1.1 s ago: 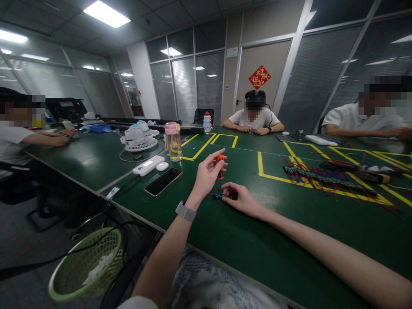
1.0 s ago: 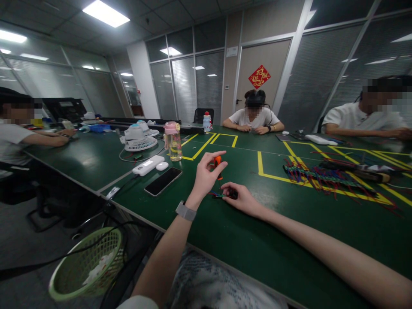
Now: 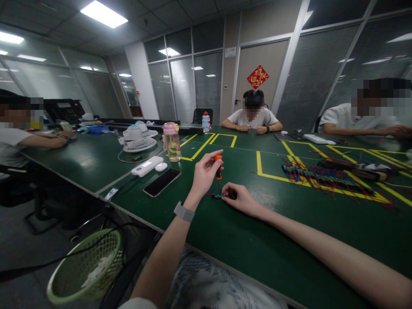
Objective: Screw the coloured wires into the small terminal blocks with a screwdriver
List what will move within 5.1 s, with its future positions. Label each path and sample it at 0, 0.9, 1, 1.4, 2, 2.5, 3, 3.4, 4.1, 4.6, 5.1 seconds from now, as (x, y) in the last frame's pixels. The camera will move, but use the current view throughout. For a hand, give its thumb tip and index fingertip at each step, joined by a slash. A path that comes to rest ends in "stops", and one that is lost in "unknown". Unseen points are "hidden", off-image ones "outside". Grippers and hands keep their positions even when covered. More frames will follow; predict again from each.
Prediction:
orange and black screwdriver: (219, 173) (219, 174) (219, 173) (219, 174) (215, 171) (203, 162) (202, 194) (203, 194) (189, 176) stops
small terminal block with coloured wires: (218, 196) (218, 196) (218, 196) (218, 196) (218, 196) (217, 197) (221, 196) (220, 194) (219, 197) (333, 212) hidden
left hand: (222, 161)/(223, 151) (219, 160)/(224, 152) (221, 160)/(222, 150) (220, 160)/(223, 151) (217, 160)/(217, 150) (212, 159)/(213, 148) (218, 198)/(218, 195) (217, 199)/(217, 196) (199, 167)/(202, 166) stops
right hand: (224, 199)/(224, 196) (224, 198)/(223, 197) (224, 198)/(224, 197) (225, 198)/(223, 197) (226, 199)/(219, 199) (226, 198)/(219, 198) (224, 197)/(222, 201) (225, 196)/(221, 202) (224, 198)/(224, 200) (341, 216)/(340, 214) unknown

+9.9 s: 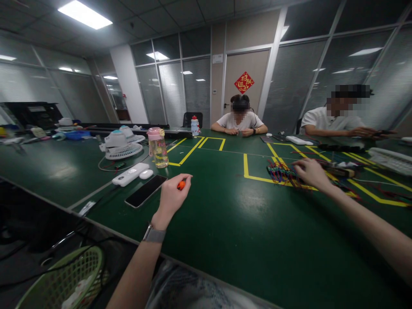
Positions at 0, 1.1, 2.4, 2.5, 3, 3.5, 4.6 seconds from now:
orange and black screwdriver: (180, 186) (180, 187) (150, 209) (150, 209) (183, 192) (198, 189) (211, 172)
small terminal block with coloured wires: hidden (253, 171) (213, 206) (213, 206) (213, 205) stops
left hand: (189, 179)/(192, 177) (191, 180)/(193, 177) (167, 187)/(168, 175) (168, 189)/(168, 176) (205, 184)/(213, 168) (206, 182)/(212, 174) (221, 159)/(219, 172)
right hand: (289, 167)/(286, 166) (253, 173)/(250, 173) (223, 209)/(214, 208) (223, 209)/(214, 208) (222, 207)/(215, 207) (220, 207)/(215, 206) (219, 209)/(217, 205)

